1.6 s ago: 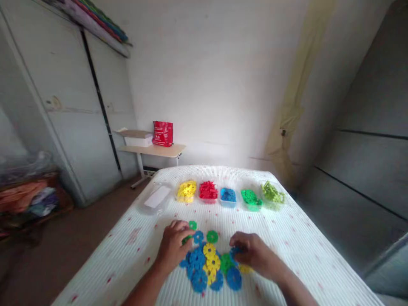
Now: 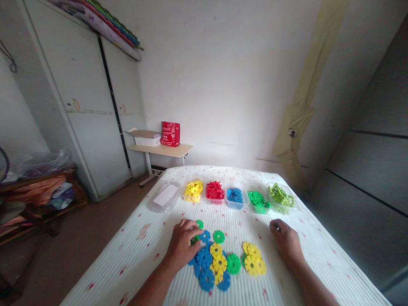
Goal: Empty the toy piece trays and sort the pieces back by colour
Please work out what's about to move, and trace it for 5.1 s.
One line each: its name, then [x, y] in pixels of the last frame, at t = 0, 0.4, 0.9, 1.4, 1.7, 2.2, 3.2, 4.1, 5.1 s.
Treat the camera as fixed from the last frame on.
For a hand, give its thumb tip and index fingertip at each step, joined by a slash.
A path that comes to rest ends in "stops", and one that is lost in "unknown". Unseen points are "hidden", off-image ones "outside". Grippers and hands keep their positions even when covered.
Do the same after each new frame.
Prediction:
green snowflake disc: [200, 224] [200, 224] [195, 224] [192, 237] [191, 239] [256, 195] hidden hidden hidden
green snowflake disc: [195, 240] [195, 240] [195, 240] [195, 240] [192, 241] [257, 197] hidden hidden hidden
green snowflake disc: [219, 236] [219, 236] [219, 236] [219, 236] [219, 236] [219, 236] [219, 236] [235, 261] hidden
left hand: [199, 243]/[205, 234] [193, 227]/[198, 218] [192, 225]/[193, 226] [190, 243]/[197, 233] [187, 240]/[188, 239] [250, 199]/[250, 191] [177, 221]/[180, 219] stops
right hand: [272, 227]/[270, 230] [271, 228]/[268, 231] [271, 229]/[268, 231] [271, 229]/[268, 231] [271, 229]/[267, 231] [272, 229]/[268, 230] [221, 240]/[216, 233] [243, 269]/[235, 262] [251, 229]/[249, 228]

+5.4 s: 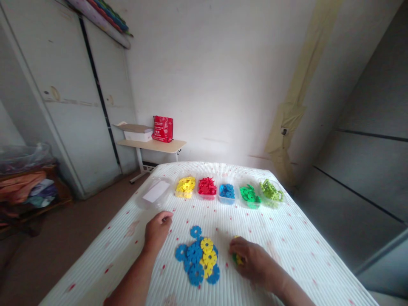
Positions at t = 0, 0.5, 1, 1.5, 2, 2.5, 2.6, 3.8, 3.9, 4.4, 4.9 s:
green snowflake disc: [235, 257] [239, 254] [245, 226] hidden hidden hidden hidden hidden hidden hidden hidden
yellow snowflake disc: [242, 241] [242, 241] [242, 241] [242, 241] [236, 239] [210, 231] stops
yellow snowflake disc: [248, 257] [248, 257] [248, 257] [248, 257] [235, 255] [223, 253] stops
blue snowflake disc: hidden hidden [195, 252] [195, 252] [195, 252] [195, 252] [195, 252] [196, 246] [197, 245] [225, 192] hidden
left hand: [169, 218]/[172, 217] [170, 218]/[172, 217] [170, 218]/[172, 217] [170, 218]/[172, 217] [170, 219]/[173, 217] [173, 221]/[177, 219] [175, 222]/[180, 220] [175, 219]/[179, 217] [175, 218]/[179, 217] [175, 218]/[179, 217] [184, 221]/[189, 219]
right hand: [244, 265]/[231, 263] [249, 258]/[237, 252] [244, 227]/[245, 228] [259, 221]/[256, 218] [246, 248]/[236, 238] [239, 220]/[233, 218] [239, 221]/[233, 219] [194, 240]/[196, 244] [196, 236]/[198, 240] [226, 185]/[228, 184] [242, 213]/[241, 219]

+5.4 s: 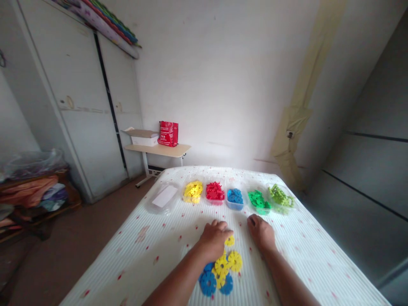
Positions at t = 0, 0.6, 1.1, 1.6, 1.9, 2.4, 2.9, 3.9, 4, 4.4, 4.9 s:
yellow snowflake disc: [229, 241] [216, 231] hidden hidden hidden hidden hidden hidden hidden hidden hidden
blue snowflake disc: [205, 238] [205, 238] [205, 238] [205, 238] [205, 238] [205, 238] [205, 238] [209, 236] [212, 234] [213, 241] [213, 248]
left hand: [222, 244]/[233, 236] [207, 232]/[211, 232] [190, 184]/[190, 180] [180, 220]/[184, 218] [178, 225]/[182, 224] stops
right hand: [250, 220]/[249, 225] [250, 221]/[249, 225] [250, 221]/[248, 225] [250, 222]/[248, 227] [249, 224]/[248, 228] [249, 224]/[247, 228] [250, 225]/[247, 228] [213, 239]/[210, 234] [215, 236]/[212, 232] [214, 246]/[209, 242] [215, 255]/[209, 247]

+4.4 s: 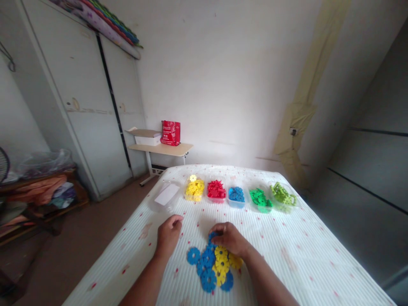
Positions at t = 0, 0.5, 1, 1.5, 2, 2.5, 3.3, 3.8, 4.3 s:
blue snowflake disc: [214, 238] [214, 245] [231, 222] hidden hidden hidden hidden hidden hidden
blue snowflake disc: [211, 247] [212, 248] [231, 225] hidden hidden hidden hidden hidden hidden
yellow snowflake disc: [221, 253] [221, 253] [221, 253] [221, 253] [221, 253] [244, 256] [219, 217] [210, 203] hidden
yellow snowflake disc: [222, 264] [222, 264] [222, 264] [222, 264] hidden hidden hidden [207, 205] hidden
left hand: [180, 222]/[183, 221] [180, 222]/[183, 221] [180, 222]/[183, 221] [182, 223]/[186, 221] [230, 261]/[231, 254] [230, 259]/[241, 258] [234, 264]/[240, 258] [205, 204]/[206, 202] [186, 213]/[189, 212]
right hand: [215, 243]/[210, 240] [216, 252]/[210, 245] [232, 218]/[234, 219] [254, 218]/[252, 219] [255, 228]/[252, 231] stops

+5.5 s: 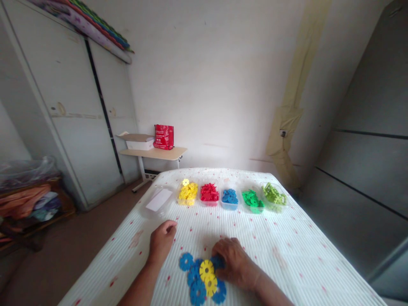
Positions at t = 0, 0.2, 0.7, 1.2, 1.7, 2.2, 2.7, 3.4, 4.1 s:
yellow snowflake disc: [231, 262] [231, 262] [231, 262] [231, 262] [231, 262] [231, 262] [232, 265] [190, 187] hidden
blue snowflake disc: [217, 263] [218, 256] [234, 203] hidden hidden hidden hidden hidden hidden
yellow snowflake disc: [207, 270] [207, 270] [207, 270] [207, 270] [208, 271] [224, 258] [230, 260] [189, 187] hidden
left hand: [174, 227]/[177, 226] [174, 227]/[177, 226] [173, 227]/[177, 227] [197, 255]/[202, 249] [205, 289]/[213, 266] [219, 271]/[225, 255] [228, 267]/[233, 261] [188, 192]/[187, 188] [171, 227]/[174, 225]
right hand: [218, 275]/[216, 263] [221, 260]/[219, 254] [239, 199]/[239, 194] [255, 231]/[252, 232] [253, 231]/[250, 233] [253, 230]/[250, 233] [253, 230]/[250, 234] [252, 230]/[250, 234] [212, 249]/[207, 248]

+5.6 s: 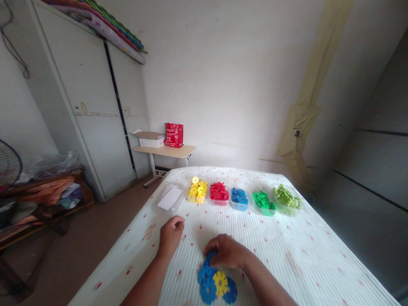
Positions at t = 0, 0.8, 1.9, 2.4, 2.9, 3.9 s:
left hand: [181, 224]/[185, 222] [181, 224]/[185, 222] [181, 224]/[185, 223] [189, 230]/[193, 230] [215, 303]/[221, 283] [184, 223]/[188, 221]
right hand: [214, 266]/[204, 259] [214, 276]/[207, 264] [242, 225]/[240, 226] [237, 256]/[235, 258] [243, 242]/[242, 246] [238, 258]/[236, 259]

